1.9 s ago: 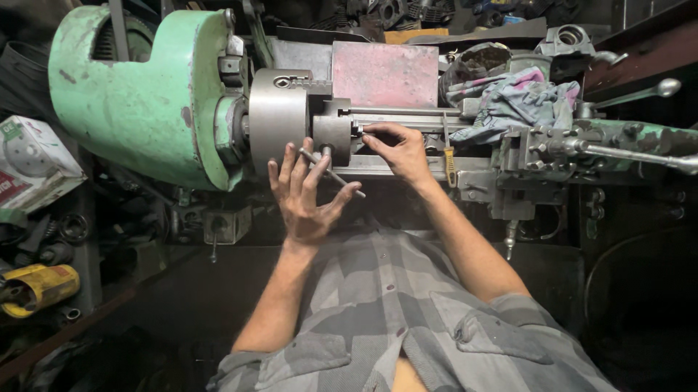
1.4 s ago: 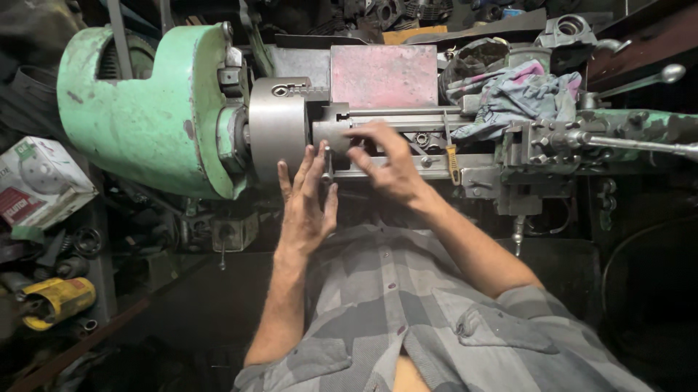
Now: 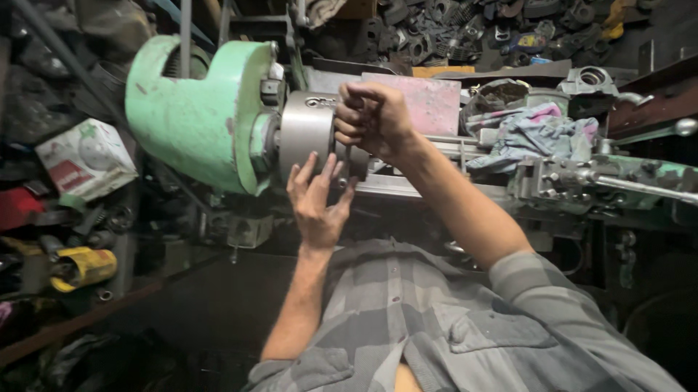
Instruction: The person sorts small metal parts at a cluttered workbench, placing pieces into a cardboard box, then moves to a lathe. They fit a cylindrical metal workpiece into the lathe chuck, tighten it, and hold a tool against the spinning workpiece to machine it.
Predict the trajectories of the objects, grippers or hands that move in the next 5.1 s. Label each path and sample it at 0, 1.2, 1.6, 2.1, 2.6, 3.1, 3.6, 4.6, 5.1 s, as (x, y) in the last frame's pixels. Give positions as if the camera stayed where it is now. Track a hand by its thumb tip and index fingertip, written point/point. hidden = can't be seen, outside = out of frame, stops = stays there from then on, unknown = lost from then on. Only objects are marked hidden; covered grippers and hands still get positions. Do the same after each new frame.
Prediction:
T-handle chuck key: (340, 166) (382, 234) (425, 219) (435, 212) (405, 242) (421, 221) (440, 204) (405, 134) (402, 158)
left hand: (353, 182)/(334, 158) (368, 252)/(368, 236) (264, 239)/(225, 218) (265, 227)/(239, 213) (271, 182)/(266, 179) (300, 125)/(297, 107) (293, 168)/(281, 163) (279, 211)/(272, 210) (264, 236)/(224, 216)
right hand: (355, 81)/(364, 107) (364, 231)/(355, 218) (408, 219)/(403, 207) (425, 221)/(432, 222) (409, 252)/(417, 249) (417, 231)/(414, 222) (426, 208)/(424, 204) (412, 146)/(414, 142) (401, 161)/(403, 155)

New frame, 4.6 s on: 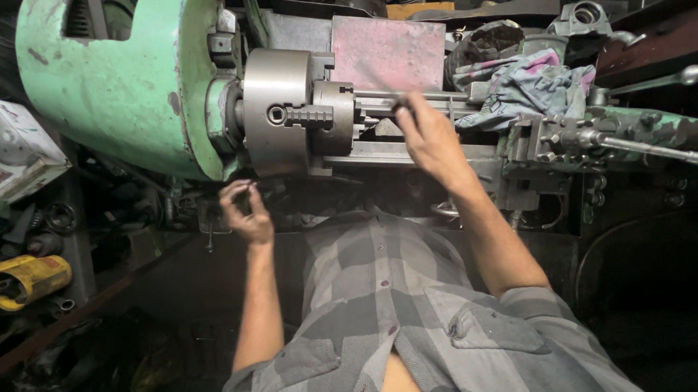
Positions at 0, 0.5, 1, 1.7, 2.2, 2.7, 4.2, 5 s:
T-handle chuck key: (390, 96) (388, 124) (439, 158) (381, 211) (398, 188) (414, 177) (441, 71) (417, 111)
left hand: (253, 190)/(245, 190) (240, 216)/(191, 198) (237, 206)/(215, 210) (378, 216)/(373, 214) (271, 70)/(243, 38) (294, 32)/(277, 43) (273, 181)/(256, 164) (240, 225)/(196, 209)
right hand: (399, 110)/(401, 104) (388, 128)/(389, 120) (425, 161)/(419, 153) (383, 224)/(388, 217) (397, 197)/(395, 186) (411, 185)/(409, 174) (425, 84)/(426, 69) (410, 121)/(409, 108)

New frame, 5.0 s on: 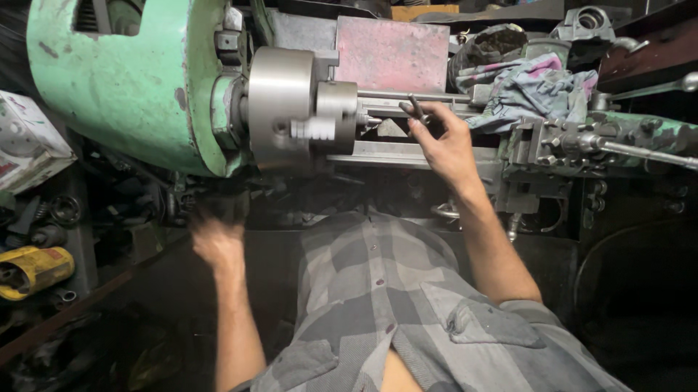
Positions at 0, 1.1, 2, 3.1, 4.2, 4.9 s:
T-handle chuck key: (420, 112) (462, 118) (424, 100) (432, 111) (438, 129) (408, 111)
left hand: (241, 222)/(198, 205) (249, 123)/(236, 99) (251, 192)/(236, 193) (233, 193)/(203, 191) (261, 68)/(243, 34) (268, 178)/(254, 175)
right hand: (412, 122)/(412, 109) (453, 125)/(453, 114) (419, 109)/(419, 93) (425, 119)/(426, 107) (431, 136)/(432, 127) (404, 124)/(407, 106)

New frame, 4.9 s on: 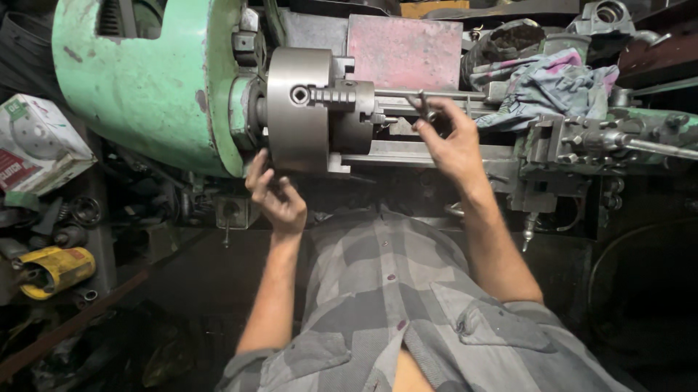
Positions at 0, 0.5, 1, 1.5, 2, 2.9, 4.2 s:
T-handle chuck key: (423, 110) (415, 114) (431, 103) (438, 109) (437, 112) (424, 112) (431, 104)
left hand: (283, 179)/(269, 176) (255, 212)/(205, 198) (253, 213)/(212, 204) (268, 178)/(264, 176) (288, 174)/(272, 164) (299, 180)/(297, 173) (253, 206)/(209, 194)

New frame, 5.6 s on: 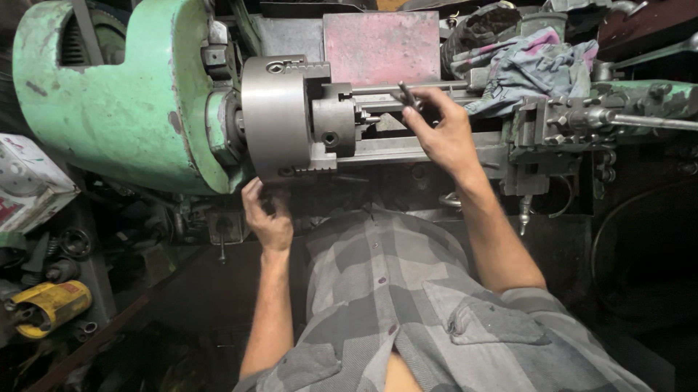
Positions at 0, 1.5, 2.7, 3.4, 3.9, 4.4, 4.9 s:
T-handle chuck key: (409, 99) (414, 113) (419, 78) (404, 104) (416, 103) (413, 109) (408, 89)
left hand: (279, 190)/(263, 183) (257, 197)/(251, 195) (263, 186)/(251, 177) (252, 211)/(213, 213) (250, 196)/(243, 193) (250, 179)/(247, 170) (267, 188)/(258, 181)
right hand: (405, 112)/(407, 97) (411, 123)/(414, 108) (409, 90)/(416, 73) (402, 117)/(406, 99) (412, 115)/(416, 98) (408, 120)/(414, 105) (402, 102)/(408, 84)

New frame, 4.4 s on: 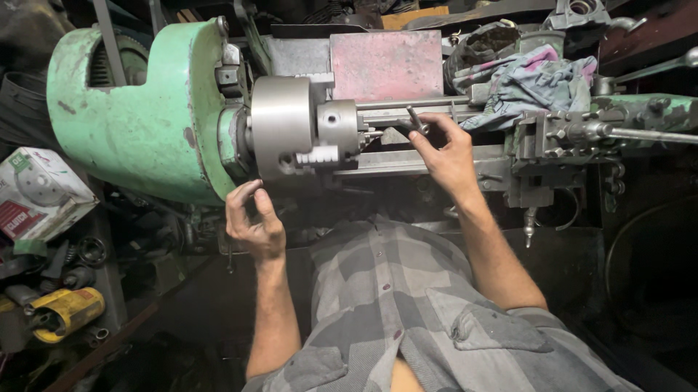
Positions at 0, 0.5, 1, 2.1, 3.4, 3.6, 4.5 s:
T-handle chuck key: (416, 123) (410, 104) (406, 115) (414, 127) (403, 128) (401, 122) (416, 122)
left hand: (258, 190)/(255, 182) (274, 199)/(266, 192) (255, 232)/(213, 228) (264, 184)/(259, 178) (297, 196)/(286, 194) (301, 194)/(284, 184) (258, 227)/(209, 228)
right hand: (411, 134)/(416, 119) (405, 116)/(410, 100) (404, 128)/(406, 113) (412, 139)/(415, 124) (402, 142)/(405, 127) (400, 134)/(404, 119) (413, 134)/(418, 120)

